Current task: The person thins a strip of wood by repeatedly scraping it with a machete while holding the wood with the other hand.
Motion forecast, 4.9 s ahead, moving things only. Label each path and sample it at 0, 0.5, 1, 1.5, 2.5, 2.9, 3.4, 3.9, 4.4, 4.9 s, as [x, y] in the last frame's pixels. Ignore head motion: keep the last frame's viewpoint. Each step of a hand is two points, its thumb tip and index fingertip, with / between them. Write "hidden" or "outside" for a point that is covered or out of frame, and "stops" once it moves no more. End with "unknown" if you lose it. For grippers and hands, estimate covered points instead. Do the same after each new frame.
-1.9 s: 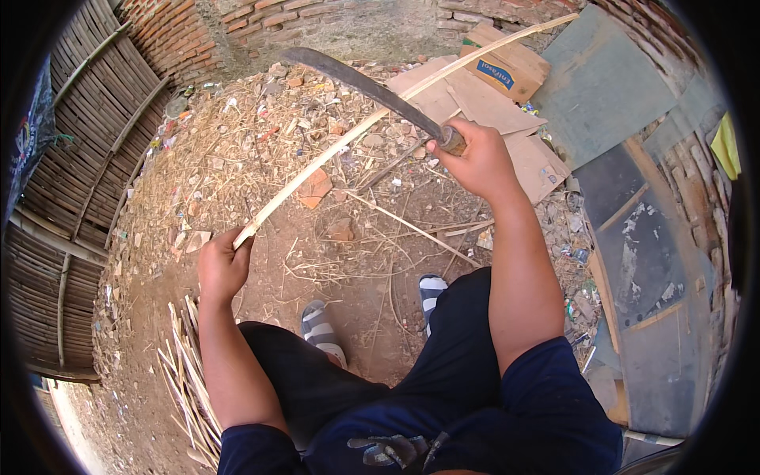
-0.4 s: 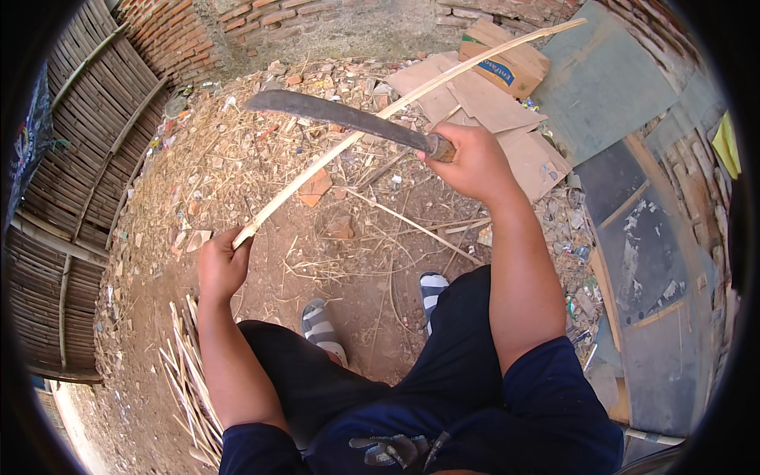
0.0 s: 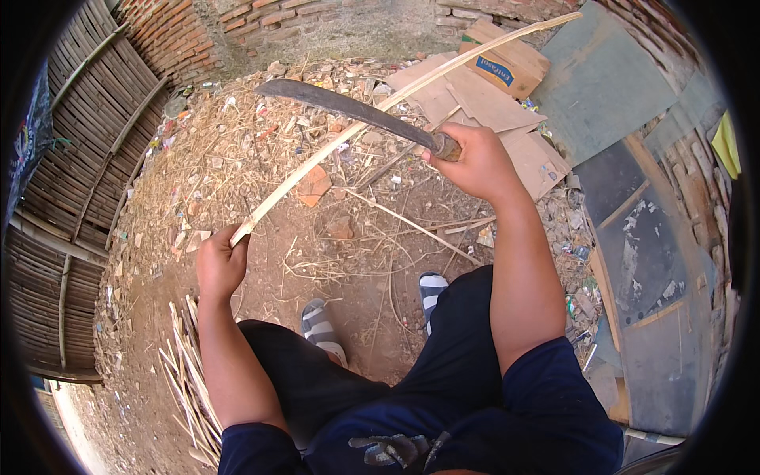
machete with wooden handle: [361, 112] [390, 92] [393, 90] [388, 92] [396, 94] [428, 93] [441, 92] [367, 101] [360, 113] [395, 87]
long pale wood strip: [401, 95] [402, 87] [400, 81] [400, 85] [410, 86] [405, 90] [416, 93] [408, 89] [408, 92] [423, 92]
right hand: [427, 156]/[438, 138] [438, 149]/[448, 137] [435, 148]/[446, 132] [436, 149]/[450, 142] [424, 177]/[433, 170] [436, 174]/[438, 170] [437, 169]/[442, 165] [427, 149]/[441, 138] [428, 147]/[440, 136] [454, 134]/[468, 129]

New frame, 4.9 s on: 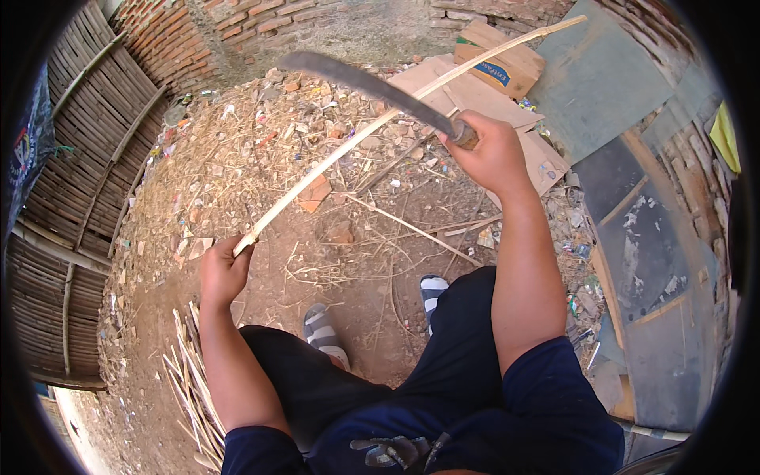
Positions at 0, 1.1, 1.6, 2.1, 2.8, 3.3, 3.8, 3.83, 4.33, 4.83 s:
machete with wooden handle: [387, 93] [426, 75] [422, 86] [505, 67] [458, 86] [293, 219] [309, 150] [311, 147] [323, 133] [299, 200]
long pale wood strip: [416, 96] [402, 104] [397, 109] [406, 110] [414, 113] [392, 116] [352, 113] [353, 112] [359, 113] [368, 116]
left hand: [250, 244]/[248, 244] [241, 243]/[240, 239] [224, 238]/[223, 227] [236, 245]/[236, 238] [268, 239]/[268, 235] [303, 238]/[303, 239] stops
right hand: [446, 137]/[460, 131] [462, 130]/[475, 128] [462, 141]/[472, 136] [480, 122]/[490, 127] [445, 152]/[457, 152] [375, 222]/[373, 201] [395, 184]/[394, 163] [398, 183]/[396, 162] [411, 164]/[413, 146] [387, 193]/[388, 178]

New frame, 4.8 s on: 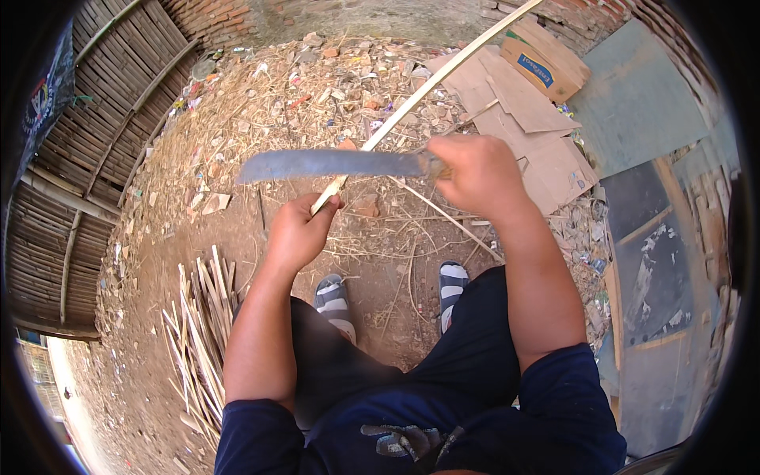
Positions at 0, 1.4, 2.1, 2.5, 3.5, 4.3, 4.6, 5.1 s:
machete with wooden handle: [344, 163] [339, 161] [369, 123] [400, 96] [369, 136] [412, 79] [357, 155] [411, 76]
long pale wood strip: [425, 89] [424, 89] [430, 90] [430, 89] [438, 88] [440, 74] [436, 87] [450, 81]
left hand: [336, 198]/[334, 204] [336, 196]/[334, 202] [326, 195]/[323, 195] [325, 196]/[320, 195] [326, 199]/[322, 202] [328, 200]/[326, 207] [331, 200]/[329, 205] [332, 199]/[331, 201]
right hand: [439, 171]/[442, 155] [434, 177]/[433, 159] [452, 167]/[448, 147] [468, 148]/[477, 139] [457, 156]/[462, 142] [477, 139]/[481, 125] [455, 162]/[454, 145] [481, 136]/[489, 124]

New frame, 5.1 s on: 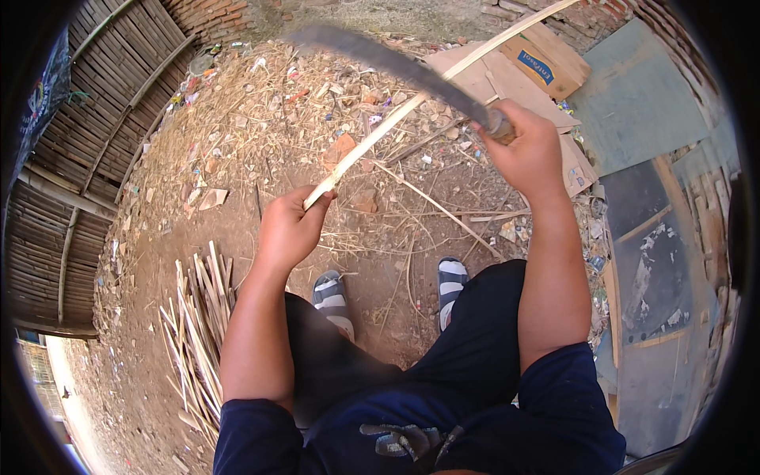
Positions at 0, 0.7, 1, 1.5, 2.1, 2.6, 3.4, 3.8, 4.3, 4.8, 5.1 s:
machete with wooden handle: [408, 70] [350, 118] [326, 189] [326, 185] [320, 190] [320, 189] [346, 124] [319, 183] [321, 183] [323, 182] [310, 202]
long pale wood strip: [449, 75] [419, 86] [412, 88] [404, 82] [406, 88] [407, 86] [397, 83] [403, 83] [398, 88] stops
left hand: [328, 194]/[327, 197] [332, 195]/[331, 201] [326, 197]/[323, 190] [324, 197]/[327, 190] [327, 198]/[328, 197] [335, 191]/[337, 196] [339, 194]/[341, 205] [343, 195]/[342, 188] [342, 194]/[345, 190] [347, 195]/[347, 193] [343, 197]/[342, 196]
right hand: [480, 131]/[488, 119] [443, 160]/[445, 143] [418, 190]/[420, 174] [423, 187]/[424, 172] [419, 187]/[417, 170] [418, 186]/[415, 168] [437, 160]/[439, 143] [417, 188]/[413, 167] [420, 187]/[418, 168] [422, 186]/[421, 168] [408, 193]/[399, 174]

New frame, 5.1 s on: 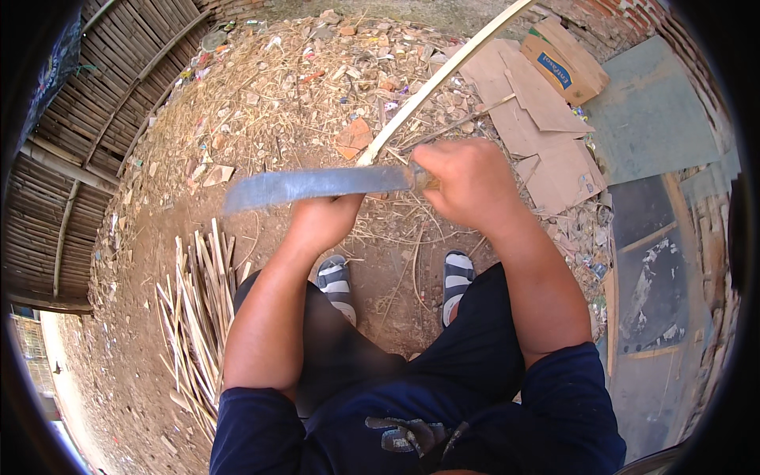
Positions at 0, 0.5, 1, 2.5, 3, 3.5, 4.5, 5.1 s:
machete with wooden handle: [332, 182] [345, 155] [347, 159] [341, 168] [333, 173] [356, 146] [366, 134] [365, 141]
long pale wood strip: [435, 81] [433, 77] [441, 81] [430, 74] [428, 74] [436, 73] [468, 82] [450, 74]
left hand: [366, 179]/[363, 179] [365, 173]/[364, 181] [366, 175]/[360, 179] [374, 182]/[376, 181] [379, 181]/[382, 188] [378, 183]/[377, 198] [350, 175]/[345, 175] [349, 174]/[343, 179]
right hand: [434, 181]/[429, 161] [446, 167]/[450, 149] [446, 182]/[447, 163] [442, 177]/[445, 159] [435, 171]/[437, 155] [453, 160]/[457, 143] [464, 162]/[469, 145] [454, 161]/[463, 151]

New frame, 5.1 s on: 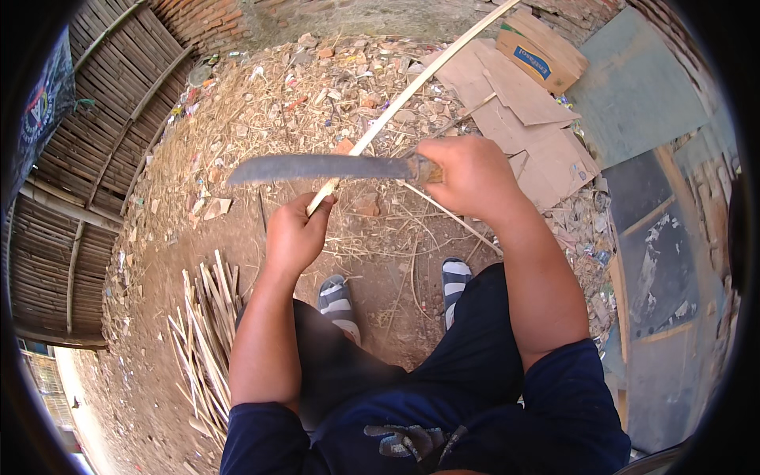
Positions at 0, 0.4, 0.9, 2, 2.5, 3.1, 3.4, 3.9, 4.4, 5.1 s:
machete with wooden handle: [336, 166] [478, 48] [508, 57] [315, 72] [329, 121] [356, 115] [402, 72] [396, 77] [375, 98] [405, 73]
long pale wood strip: [413, 87] [407, 72] [460, 118] [451, 95] [404, 82] [394, 86] [389, 89] [385, 93] [394, 85] [396, 93]
left hand: [328, 198]/[325, 203] [329, 200]/[328, 209] [344, 213]/[334, 209] [341, 201]/[347, 209] [315, 187]/[320, 191] [301, 185]/[300, 183] stops
right hand: [423, 173]/[432, 162] [460, 113]/[470, 113] [470, 101]/[473, 104] [370, 181]/[379, 161] [408, 175]/[414, 140] [430, 154]/[438, 130] [448, 136]/[459, 118] [448, 137]/[458, 119] [441, 147]/[449, 125] [457, 138]/[466, 119]

